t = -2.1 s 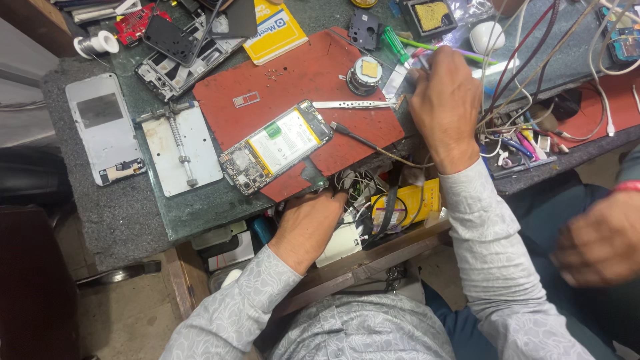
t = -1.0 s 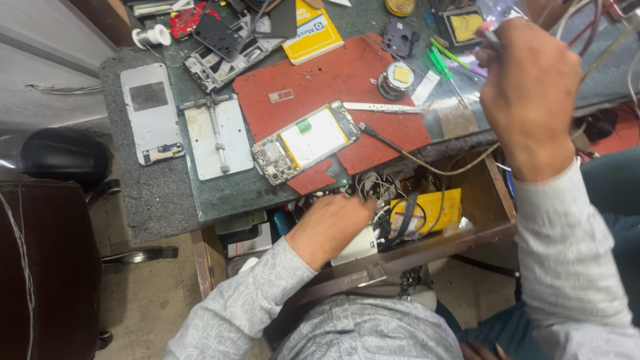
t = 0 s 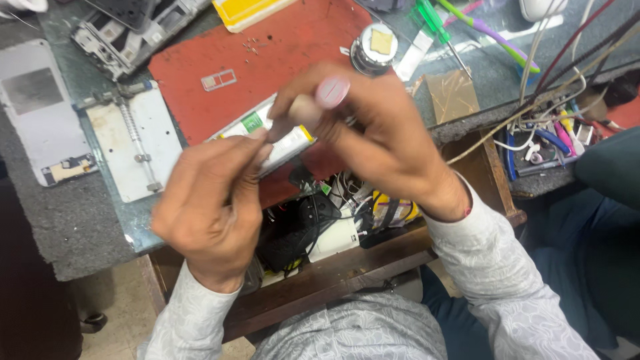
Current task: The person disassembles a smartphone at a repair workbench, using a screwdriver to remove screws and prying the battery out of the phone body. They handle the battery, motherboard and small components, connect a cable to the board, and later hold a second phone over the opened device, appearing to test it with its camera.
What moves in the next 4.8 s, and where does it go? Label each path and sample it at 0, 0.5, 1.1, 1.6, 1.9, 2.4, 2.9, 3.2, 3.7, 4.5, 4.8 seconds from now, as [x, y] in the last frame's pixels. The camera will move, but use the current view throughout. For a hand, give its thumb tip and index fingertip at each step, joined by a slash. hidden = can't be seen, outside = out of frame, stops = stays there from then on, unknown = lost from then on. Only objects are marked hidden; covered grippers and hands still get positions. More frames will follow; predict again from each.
silver precision screwdriver with red cap: [325, 102] [333, 102] [335, 95] [354, 64] [334, 74] [328, 88] [317, 93] [309, 94] [331, 83] [367, 65] [398, 48]
opened smartphone with exposed battery: [262, 135] [262, 135] [262, 135] [262, 135] [271, 130] [273, 132] [274, 131] [274, 131] [274, 132] [283, 127] [284, 128]
left hand: [260, 147]/[253, 132] [274, 149]/[275, 139] [274, 147]/[282, 134] [245, 137]/[226, 108] [285, 157]/[257, 116] [291, 168]/[262, 126] [290, 166]/[265, 125] [289, 166]/[264, 126] [289, 166]/[264, 126] [323, 146]/[289, 77] [323, 144]/[294, 67]
right hand: [315, 108]/[295, 112] [355, 87]/[325, 107] [335, 104]/[330, 94] [340, 91]/outside [326, 92]/[332, 22] [322, 101]/[319, 46] [328, 99]/[305, 66] [318, 107]/[293, 66] [339, 97]/[302, 53] [350, 76]/[392, 14] [386, 59]/[437, 3]

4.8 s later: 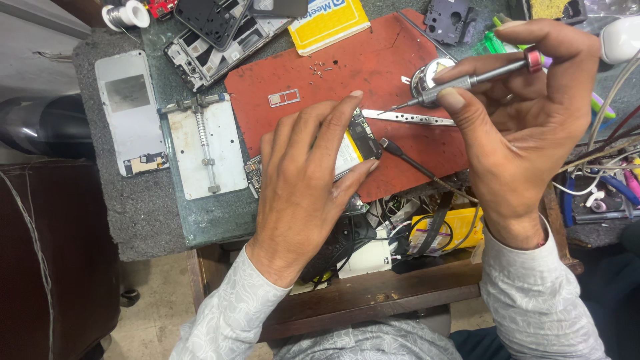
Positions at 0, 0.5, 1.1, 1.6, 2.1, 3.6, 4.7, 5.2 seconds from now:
silver precision screwdriver with red cap: [460, 85] [474, 77] [482, 81] [478, 87] [485, 88] [474, 83] [395, 92] [394, 94]
opened smartphone with exposed battery: [335, 150] [323, 156] [323, 156] [323, 156] [327, 146] [327, 149] [336, 146] [319, 147]
small black phone speaker module: [366, 137] [363, 134] [266, 113] [262, 94] stops
left hand: [371, 169]/[354, 95] [347, 115]/[333, 60] [253, 82]/[251, 48] [327, 155]/[326, 120] [340, 171]/[341, 121] [346, 180]/[356, 135] [356, 180]/[366, 125] [339, 181]/[310, 99]
right hand: [446, 94]/[508, 47] [464, 87]/[532, 43] [467, 93]/[524, 54] [471, 96]/[527, 58] [471, 99]/[525, 61] [463, 85]/[522, 62] [399, 109]/[409, 104] [402, 115]/[409, 96]

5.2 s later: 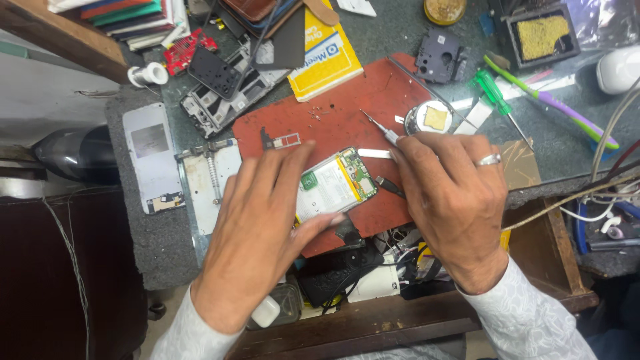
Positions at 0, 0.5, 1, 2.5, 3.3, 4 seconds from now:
opened smartphone with exposed battery: [318, 190] [319, 191] [322, 191] [307, 202] [306, 197] [306, 197]
small black phone speaker module: [266, 139] [266, 139] [266, 139] [267, 164] [351, 215] [398, 202]
round metal magnet with yellow pad: [429, 120] [429, 120] [429, 123] [457, 116] stops
braided USB cable with black plug: [392, 188] [392, 188] [392, 188] [392, 188] [392, 188] [471, 218]
left hand: [338, 221]/[308, 146] [331, 226]/[289, 168] [329, 220]/[294, 173] [254, 180]/[250, 146] [335, 238]/[331, 205] [387, 227]/[386, 211]
right hand: [399, 155]/[403, 139] [403, 155]/[406, 142] [423, 140]/[441, 87] [341, 221]/[317, 175] [425, 173]/[428, 157] [471, 227]/[482, 217]

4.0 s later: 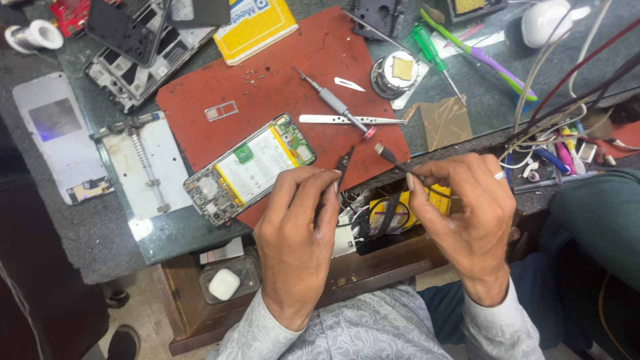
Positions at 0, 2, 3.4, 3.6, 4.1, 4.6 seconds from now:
braided USB cable with black plug: [412, 174] outside hidden hidden hidden hidden
grey test probe lead: hidden hidden [408, 185] [385, 141] [439, 99] [441, 38]
grey test probe lead: hidden hidden [479, 200] [469, 156] [543, 96] hidden
left hand: [334, 191]/[332, 175] [337, 205]/[336, 185] [332, 245]/[341, 231] [350, 232]/[358, 213] [338, 169]/[343, 152] [348, 164]/[353, 152]
right hand: [412, 182]/[421, 172] outside [467, 228]/[485, 184] [364, 263]/[364, 230] unknown

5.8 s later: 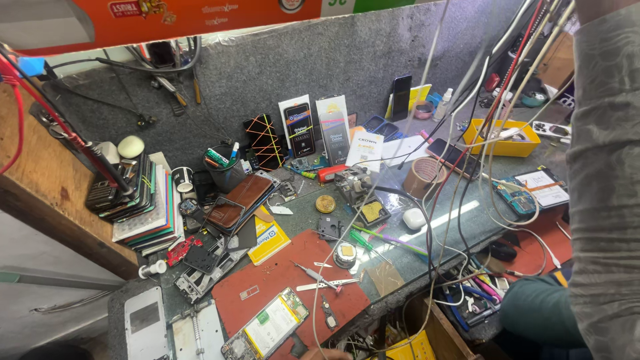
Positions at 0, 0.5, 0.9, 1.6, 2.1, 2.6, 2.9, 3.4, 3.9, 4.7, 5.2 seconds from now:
grey test probe lead: [325, 262] [305, 249] [312, 271] [288, 256] [319, 256] [304, 267] [306, 268] [311, 268] [308, 268] [316, 269] [320, 271]
grey test probe lead: hidden hidden hidden [471, 347] [480, 261] [527, 327] [528, 319] [451, 323] [383, 326] [405, 278] [367, 280]
left hand: [355, 354]/[353, 344] outside/[333, 350] outside/[333, 359] [315, 317]/[312, 309] [330, 319]/[327, 308] stops

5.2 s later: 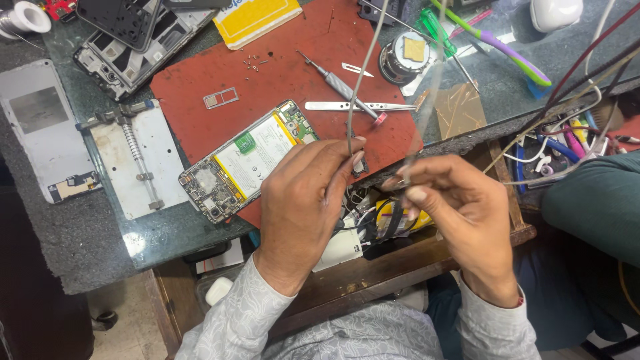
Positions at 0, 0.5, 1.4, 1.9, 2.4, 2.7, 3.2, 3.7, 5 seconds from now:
grey test probe lead: [360, 75] [354, 76] [354, 79] [360, 80] [359, 81] [361, 81] [362, 79] [429, 120] hidden
grey test probe lead: [430, 105] [434, 115] [504, 109] [483, 112] [486, 107] [490, 107] [490, 107] [532, 105] hidden
left hand: [355, 160]/[356, 143] [354, 161]/[357, 142] [356, 160]/[357, 143] [356, 160]/[357, 141] [353, 161]/[357, 142] [354, 162]/[357, 143] [354, 160]/[358, 141] [426, 247]/[441, 226] [253, 190]/[213, 131]
right hand: [414, 190]/[409, 177] [381, 203]/[391, 189] [394, 178]/[399, 165] [382, 182]/[388, 169] [382, 181]/[387, 167] [381, 182]/[386, 167] [382, 180]/[387, 166] [450, 163]/[456, 162] [334, 164]/[337, 126]

